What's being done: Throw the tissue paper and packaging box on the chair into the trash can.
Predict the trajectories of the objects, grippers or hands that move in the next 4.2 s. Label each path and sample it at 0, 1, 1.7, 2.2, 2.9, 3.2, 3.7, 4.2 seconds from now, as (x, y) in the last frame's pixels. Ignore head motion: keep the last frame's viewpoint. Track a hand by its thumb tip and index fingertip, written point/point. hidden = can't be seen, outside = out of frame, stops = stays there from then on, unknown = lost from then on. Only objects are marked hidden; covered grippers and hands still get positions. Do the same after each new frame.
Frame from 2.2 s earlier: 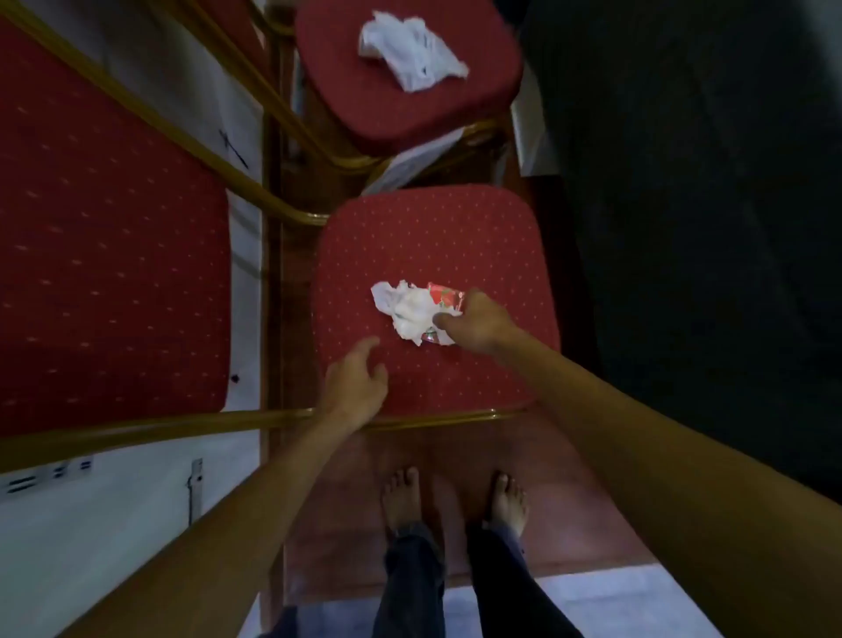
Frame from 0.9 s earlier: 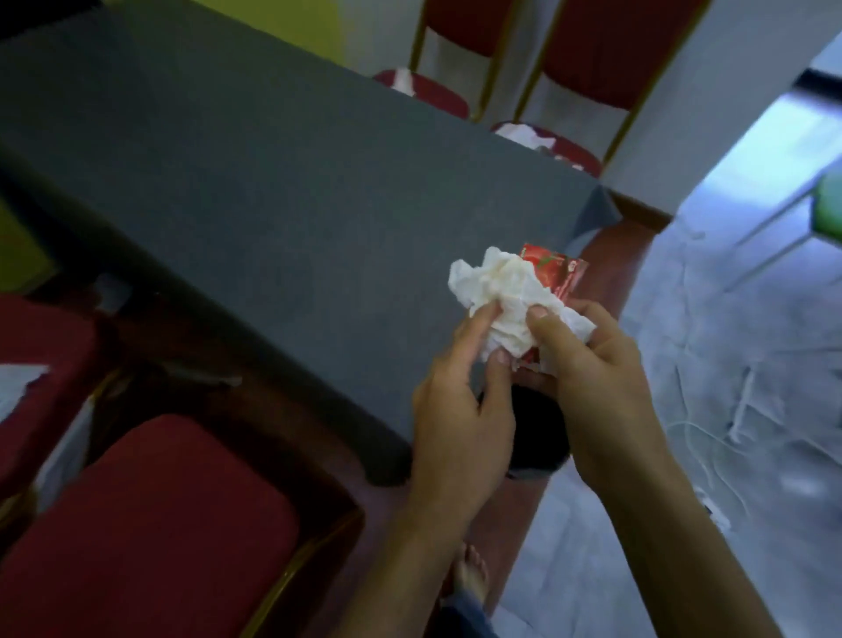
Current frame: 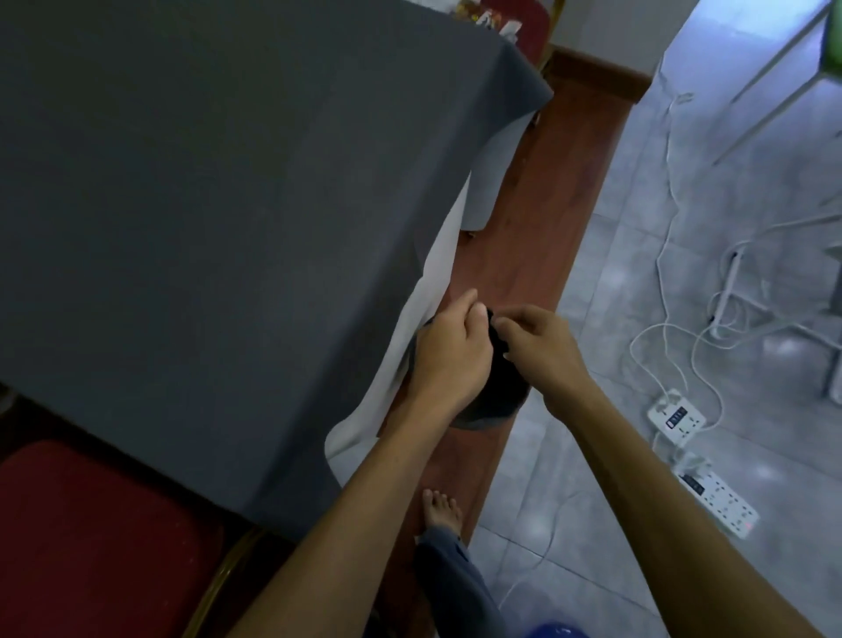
white tissue: outside outside outside outside outside outside outside (444, 282)
left hand: (479, 301)/(477, 285) outside outside outside outside outside outside (355, 272)/(382, 211)
right hand: (501, 318)/(490, 314) outside outside outside outside outside outside (391, 282)/(377, 277)

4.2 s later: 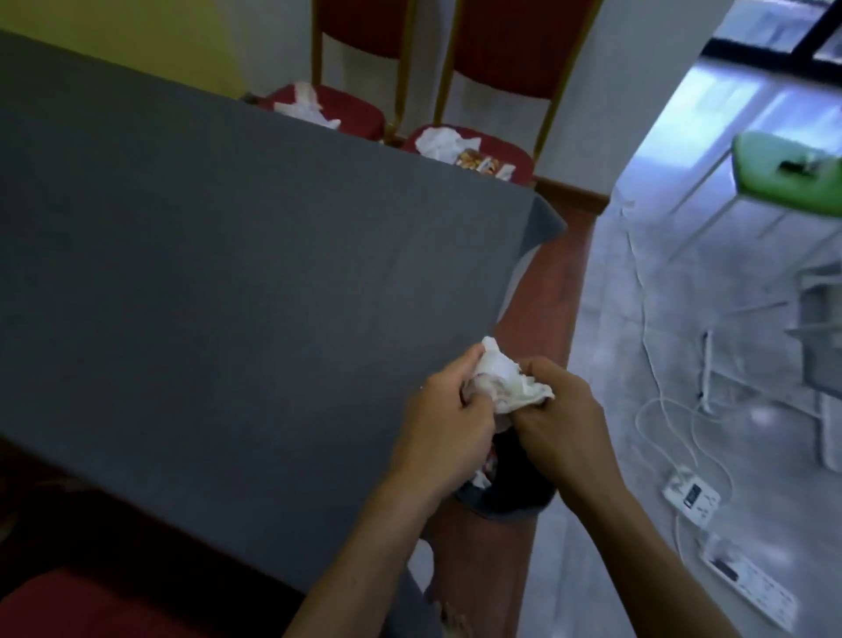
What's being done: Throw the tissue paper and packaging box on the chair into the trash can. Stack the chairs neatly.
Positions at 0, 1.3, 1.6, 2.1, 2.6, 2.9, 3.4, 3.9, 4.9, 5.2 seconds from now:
white tissue: (504, 381) (499, 456) (491, 469) stops
red chair with gold frame: (66, 609) (66, 609) (66, 609) (66, 609) (66, 609) (66, 609) outside outside outside outside
left hand: (486, 384)/(496, 333) (535, 437)/(530, 423) (566, 372)/(566, 347) outside unknown
right hand: (499, 389)/(492, 386) (542, 439)/(542, 433) (593, 375)/(583, 366) (17, 449)/(12, 435) unknown

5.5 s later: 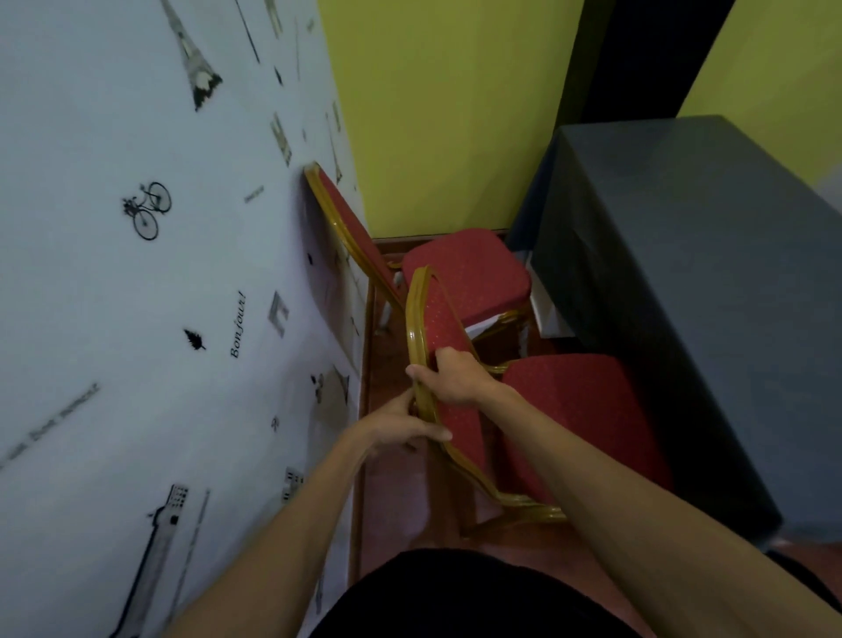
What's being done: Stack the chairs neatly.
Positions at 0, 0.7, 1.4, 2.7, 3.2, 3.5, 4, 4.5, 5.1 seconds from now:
red chair with gold frame: (539, 421) (539, 419) (539, 419) (539, 419) (532, 423) (533, 421) (514, 423) stops
red chair with gold frame: (441, 270) (441, 270) (428, 280) (475, 289) stops
left hand: (450, 439)/(437, 389) (352, 236)/(345, 229) (345, 218)/(343, 209) (390, 202)/(378, 209) (433, 296)/(432, 295) (420, 339)/(422, 325) (379, 347)/(379, 338) (382, 348)/(381, 342) (386, 341)/(384, 342)
right hand: (409, 365)/(431, 379) (402, 256)/(412, 247) (353, 241)/(362, 242) (411, 247)/(423, 251) (395, 344)/(411, 314) (399, 397)/(431, 358) (362, 412)/(392, 368) (355, 407)/(396, 366) (344, 397)/(387, 388)

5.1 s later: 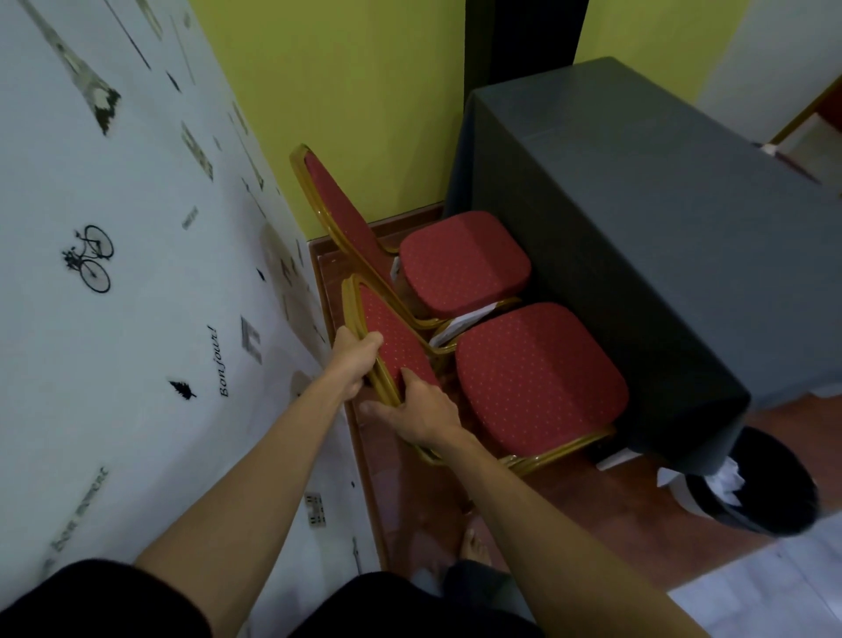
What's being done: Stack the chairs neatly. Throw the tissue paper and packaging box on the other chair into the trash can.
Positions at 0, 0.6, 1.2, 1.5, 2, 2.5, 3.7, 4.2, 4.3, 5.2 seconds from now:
red chair with gold frame: (500, 381) (490, 355) stops
left hand: (381, 337)/(377, 339) (427, 356)/(405, 301) (827, 398)/(812, 364) outside outside outside outside outside outside outside
right hand: (361, 403)/(396, 383) (470, 388)/(475, 382) outside/(839, 440) outside outside outside outside outside outside outside

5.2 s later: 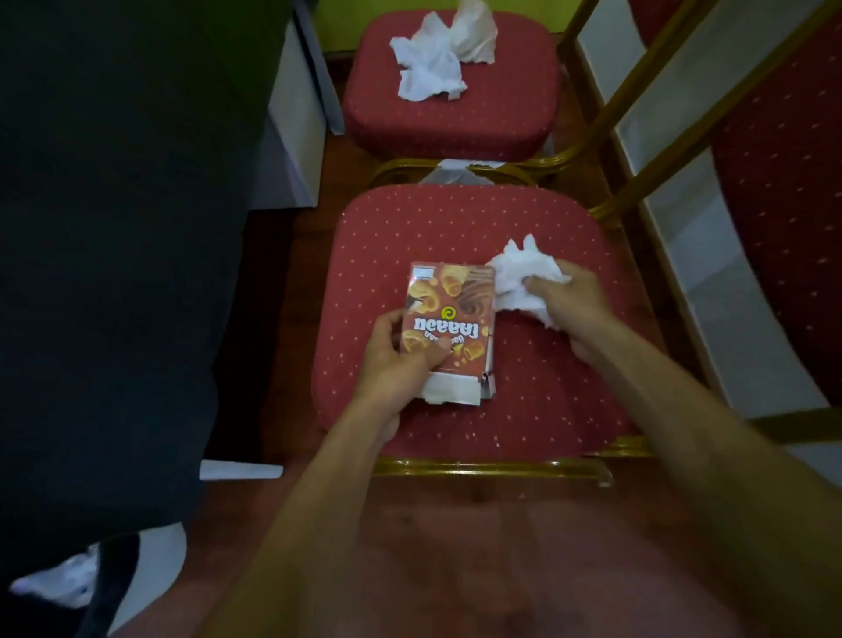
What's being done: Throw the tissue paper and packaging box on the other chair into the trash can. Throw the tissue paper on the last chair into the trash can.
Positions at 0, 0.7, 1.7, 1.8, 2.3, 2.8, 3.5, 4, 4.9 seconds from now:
brown snack box: (449, 329) (275, 476) outside outside outside outside stops
white tissue: (524, 278) (313, 436) outside outside outside outside hidden hidden hidden
left hand: (450, 345)/(420, 319) (268, 494)/(272, 471) outside outside outside unknown
right hand: (529, 285)/(523, 264) (286, 478)/(294, 446) outside outside outside unknown

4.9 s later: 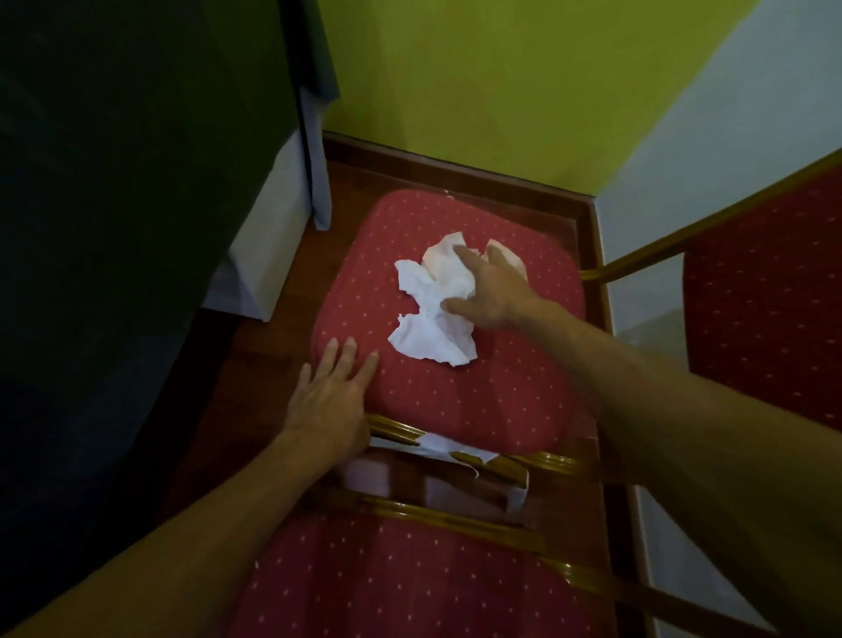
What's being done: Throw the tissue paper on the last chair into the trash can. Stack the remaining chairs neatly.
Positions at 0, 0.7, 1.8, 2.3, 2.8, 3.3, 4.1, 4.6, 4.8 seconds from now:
stained white tissue: (445, 297) (371, 348) hidden outside outside outside outside hidden hidden
left hand: (361, 419)/(371, 344) (354, 376)/(353, 299) unknown
right hand: (443, 304)/(459, 244) (384, 360)/(378, 346) unknown

